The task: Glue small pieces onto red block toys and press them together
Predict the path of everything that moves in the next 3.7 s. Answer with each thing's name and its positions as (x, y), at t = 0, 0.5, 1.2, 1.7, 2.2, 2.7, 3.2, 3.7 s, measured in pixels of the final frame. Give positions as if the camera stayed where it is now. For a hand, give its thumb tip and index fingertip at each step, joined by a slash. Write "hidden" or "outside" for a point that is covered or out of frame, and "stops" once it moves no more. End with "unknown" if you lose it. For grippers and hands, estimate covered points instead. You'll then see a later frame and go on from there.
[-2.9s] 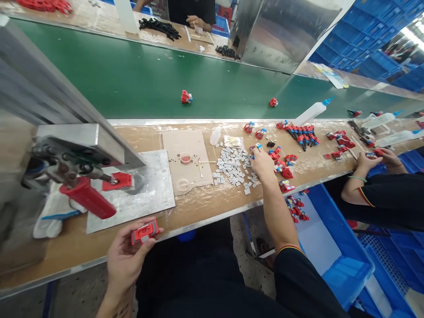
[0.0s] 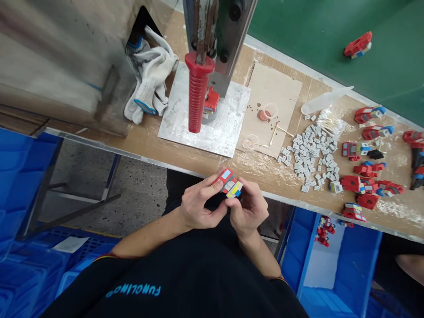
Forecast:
red block toy body: (227, 179) (227, 195) (226, 204) (226, 212) (223, 195) (225, 206) (166, 171) (174, 128)
gray, yellow and blue toy piece: (235, 190) (229, 211) (228, 220) (227, 227) (212, 187) (214, 197) (151, 174) (168, 135)
left hand: (228, 196)/(228, 182) (230, 218)/(229, 202) (229, 233)/(234, 213) (223, 238)/(233, 218) (207, 183)/(223, 191) (209, 192)/(225, 201) (147, 178)/(163, 165) (165, 144)/(168, 109)
right hand: (225, 200)/(234, 177) (232, 222)/(234, 178) (233, 231)/(233, 190) (229, 240)/(223, 196) (216, 208)/(213, 179) (216, 237)/(207, 192) (202, 154)/(216, 138) unknown

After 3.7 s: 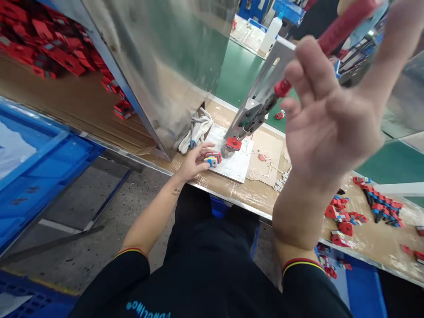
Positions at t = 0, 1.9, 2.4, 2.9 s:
red block toy body: (216, 158) (216, 169) (206, 167) (208, 158)
gray, yellow and blue toy piece: (211, 162) (209, 171) (201, 172) (210, 168)
assembled red block toy: (233, 144) (302, 226) (322, 133) (312, 124)
red-handled press lever: (341, 31) (285, 49) stops
left hand: (211, 166)/(213, 148) (212, 173)/(212, 159) (205, 171)/(200, 153) (210, 168)/(209, 153)
right hand: (326, 82)/(320, 27) (318, 232)/(309, 215) (313, 131)/(319, 128) (305, 125)/(310, 113)

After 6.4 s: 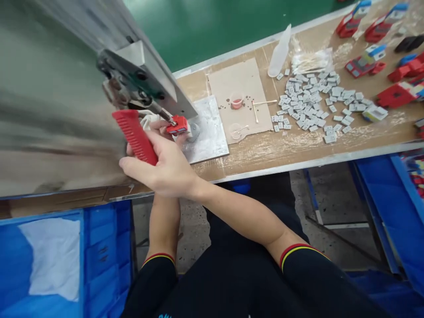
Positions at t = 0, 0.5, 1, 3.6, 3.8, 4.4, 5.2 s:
red-handled press lever: (142, 135) (152, 129) (158, 131) stops
red block toy body: hidden hidden hidden outside (116, 238) (206, 154) (205, 149)
thin wooden glue swab: (243, 129) (243, 129) (243, 129) hidden hidden (233, 127) (241, 125)

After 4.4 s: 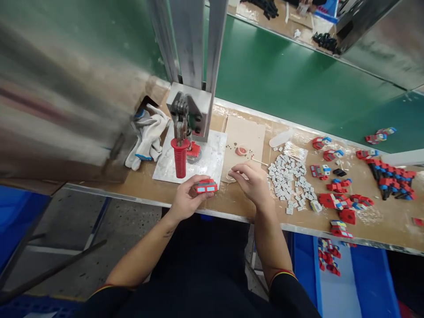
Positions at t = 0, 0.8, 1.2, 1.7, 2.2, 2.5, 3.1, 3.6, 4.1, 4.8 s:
red block toy body: (205, 187) (207, 185) (212, 189) (215, 192) (215, 193) (210, 192) (202, 197) (207, 200) (205, 203) (209, 205)
thin wooden glue swab: (235, 173) (241, 174) (257, 183) (228, 196) (227, 198) (246, 187) (236, 179) stops
small gray tile: hidden hidden hidden hidden hidden hidden (280, 191) (272, 193) (210, 212) (211, 210)
left hand: (214, 194)/(210, 180) (203, 184)/(210, 176) (220, 193)/(215, 184) (223, 195)/(220, 188) (223, 195)/(220, 189) (216, 193)/(214, 188) (207, 201)/(206, 194) (212, 204)/(212, 195) (208, 212)/(205, 193) (212, 216)/(211, 199)
right hand: (231, 172)/(229, 174) (240, 172)/(239, 174) (258, 181)/(263, 185) (230, 195)/(232, 199) (228, 196)/(229, 201) (250, 184)/(253, 186) (280, 190)/(279, 191) (272, 194)/(268, 191) (212, 210)/(216, 200) (211, 208)/(217, 212)

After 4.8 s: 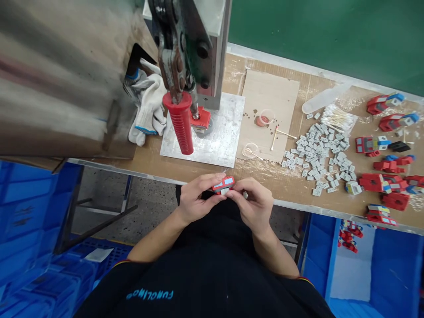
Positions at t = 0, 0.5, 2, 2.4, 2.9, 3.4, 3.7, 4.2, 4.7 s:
red block toy body: (223, 185) (223, 189) (226, 195) (224, 196) (224, 198) (225, 201) (232, 205) (229, 196) (226, 165)
left hand: (227, 196)/(225, 179) (228, 203)/(225, 184) (231, 208)/(227, 192) (231, 207)/(227, 195) (229, 207)/(230, 200) (223, 208)/(219, 202) (228, 201)/(226, 205) (223, 193)/(222, 192) (233, 173)/(227, 159)
right hand: (225, 188)/(232, 192) (228, 196)/(223, 197) (230, 197)/(229, 193) (229, 199)/(227, 196) (228, 202)/(224, 201) (225, 210)/(226, 191) (229, 212)/(231, 195) (220, 208)/(226, 188) (259, 153)/(253, 156)

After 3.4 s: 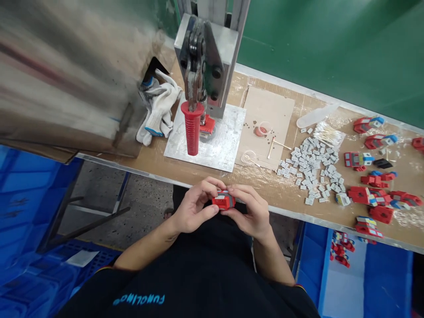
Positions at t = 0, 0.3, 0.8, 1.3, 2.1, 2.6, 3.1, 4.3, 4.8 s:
red block toy body: (223, 201) (230, 205) (227, 197) (226, 168) (228, 175) (228, 176) (219, 170) (225, 174) (223, 175)
thin wooden glue swab: (253, 162) (253, 162) (253, 162) (254, 159) (248, 173) (246, 173) (253, 155) (239, 177) (252, 170)
left hand: (222, 207)/(217, 202) (226, 201)/(224, 205) (222, 193)/(221, 193) (232, 176)/(227, 163) (241, 184)/(235, 169) (240, 185)/(235, 172) (226, 175)/(226, 165) (235, 185)/(229, 172) (231, 181)/(227, 171)
right hand: (222, 210)/(225, 191) (226, 212)/(230, 194) (218, 208)/(225, 188) (256, 159)/(251, 162) (254, 171)/(259, 175) (251, 173)/(256, 177) (255, 154)/(255, 159) (242, 175)/(248, 181) (262, 169)/(267, 175)

